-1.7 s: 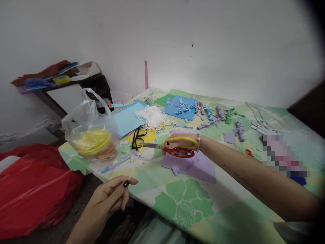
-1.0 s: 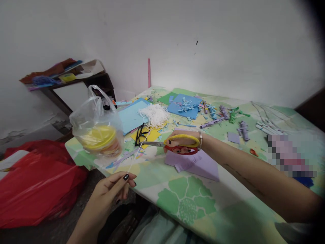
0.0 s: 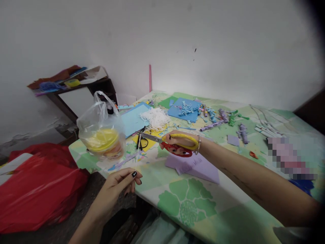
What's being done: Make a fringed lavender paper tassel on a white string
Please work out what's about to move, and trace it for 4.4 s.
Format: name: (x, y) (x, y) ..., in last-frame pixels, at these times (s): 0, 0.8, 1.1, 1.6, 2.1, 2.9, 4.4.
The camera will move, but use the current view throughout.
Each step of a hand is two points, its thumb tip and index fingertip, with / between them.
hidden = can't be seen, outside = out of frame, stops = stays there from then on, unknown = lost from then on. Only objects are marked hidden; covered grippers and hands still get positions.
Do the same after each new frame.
scissors with red and yellow handles: (171, 143) (221, 151) (263, 176) stops
short white string: (138, 155) (157, 149) (190, 151) (204, 195) (198, 172) (191, 172) hidden
blue hot glue gun: (304, 185) (304, 185) (304, 185) (304, 185) (300, 188) outside (237, 185)
left hand: (138, 172)/(142, 176) (156, 141)/(161, 141) (195, 154)/(197, 157) (210, 191)/(213, 200) (200, 176)/(200, 175) (190, 170)/(194, 168) (232, 189)/(255, 188)
right hand: (160, 137)/(164, 149) (210, 156)/(212, 151) (254, 176)/(256, 171) (272, 178)/(270, 177) (316, 204)/outside outside (242, 196)/(238, 182)

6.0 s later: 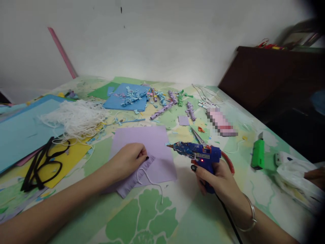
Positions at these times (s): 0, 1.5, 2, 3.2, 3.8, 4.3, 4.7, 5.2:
short white string: (149, 180) (149, 180) (161, 191) (147, 176) (148, 176) (147, 178) (159, 192) (159, 192)
blue hot glue gun: (198, 155) (195, 160) (205, 155) (225, 193) (228, 224) (246, 225) (248, 182) (256, 188)
left hand: (145, 154)/(145, 160) (145, 156)/(143, 159) (167, 181)/(168, 186) (172, 217)/(177, 206) (176, 221)/(182, 205) (176, 217)/(172, 221) (180, 159)/(178, 152) (183, 150)/(183, 152)
right hand: (193, 167)/(196, 167) (191, 171)/(195, 170) (197, 168)/(203, 170) (216, 207)/(220, 213) (217, 235)/(219, 228) (229, 225)/(227, 219) (254, 199)/(253, 189) (238, 175)/(229, 164)

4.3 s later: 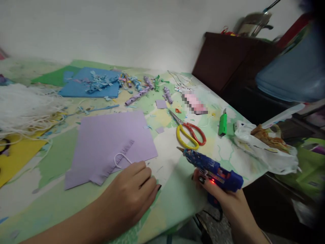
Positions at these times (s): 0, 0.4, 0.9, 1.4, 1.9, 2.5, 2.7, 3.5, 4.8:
scissors with red and yellow handles: (186, 131) (186, 131) (186, 131) (184, 134) (194, 167) (196, 190) (195, 191) (167, 195) (164, 197)
short white string: (125, 157) (139, 167) (139, 167) (139, 167) hidden hidden hidden hidden hidden
blue hot glue gun: (213, 172) (216, 145) (221, 148) (227, 150) stops
small lavender paper scrap: (160, 129) (160, 129) (161, 128) (155, 135) (145, 149) (138, 156) (138, 150) (129, 149) (128, 151)
left hand: (157, 184)/(155, 189) (160, 137)/(158, 131) (162, 128)/(162, 131) (150, 201)/(164, 194) (152, 152)/(146, 157) (144, 160)/(142, 164) (142, 154)/(143, 157) (134, 155)/(135, 150) (134, 156)/(134, 152)
right hand: (202, 177)/(201, 175) (220, 157)/(220, 150) (208, 140)/(202, 133) (183, 137)/(186, 128) (182, 174)/(178, 149) (183, 214)/(183, 187) (181, 215)/(185, 192) (150, 217)/(163, 192) (145, 217)/(162, 203)

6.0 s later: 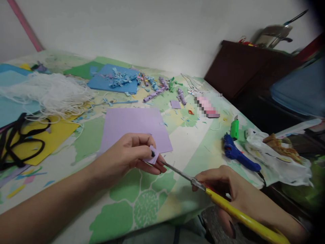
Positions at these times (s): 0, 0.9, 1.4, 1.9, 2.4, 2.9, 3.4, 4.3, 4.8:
scissors with red and yellow handles: (216, 196) (214, 193) (214, 194) (214, 192) (213, 191) (212, 192) (211, 193) (193, 135) (193, 135)
small lavender paper scrap: (153, 156) (154, 158) (155, 159) (157, 154) (157, 154) (156, 154) (155, 154) (158, 152) (165, 142)
left hand: (158, 154)/(158, 156) (160, 160)/(165, 162) (161, 161)/(166, 163) (162, 160)/(159, 158) (162, 162)/(158, 155) (161, 163)/(159, 155) (159, 163)/(158, 153) (164, 161)/(160, 150) (164, 157)/(158, 147)
right hand: (206, 218)/(205, 211) (199, 206)/(200, 211) (201, 217)/(205, 211) (201, 207)/(197, 206) (203, 210)/(198, 202) (200, 210)/(195, 204) (200, 210)/(197, 202) (157, 154)/(159, 158) (166, 136)/(167, 142)

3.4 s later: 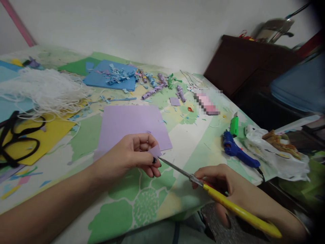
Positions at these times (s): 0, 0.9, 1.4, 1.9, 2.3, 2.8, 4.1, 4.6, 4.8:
scissors with red and yellow handles: (212, 190) (193, 132) stops
blue hot glue gun: (237, 150) (237, 150) (237, 150) (237, 150) (231, 148) (245, 156) (230, 194) (221, 187) (226, 187)
small lavender paper scrap: (155, 152) (158, 150) (164, 140) (177, 133) stops
tiny lavender paper snippet: hidden hidden (162, 157) (165, 156) hidden hidden hidden (189, 162) (189, 162)
left hand: (158, 162)/(158, 151) (164, 159)/(160, 148) (163, 155)/(158, 145) (167, 155)/(165, 155) (186, 161)/(190, 163) (187, 174)/(194, 168) (223, 210)/(236, 195) unknown
right hand: (200, 208)/(197, 200) (157, 152)/(159, 156) (165, 134)/(166, 140) (216, 139)/(212, 129) (234, 157)/(238, 146) (245, 165)/(244, 154) (225, 201)/(224, 194) (216, 190)/(222, 193) (215, 188)/(221, 193)

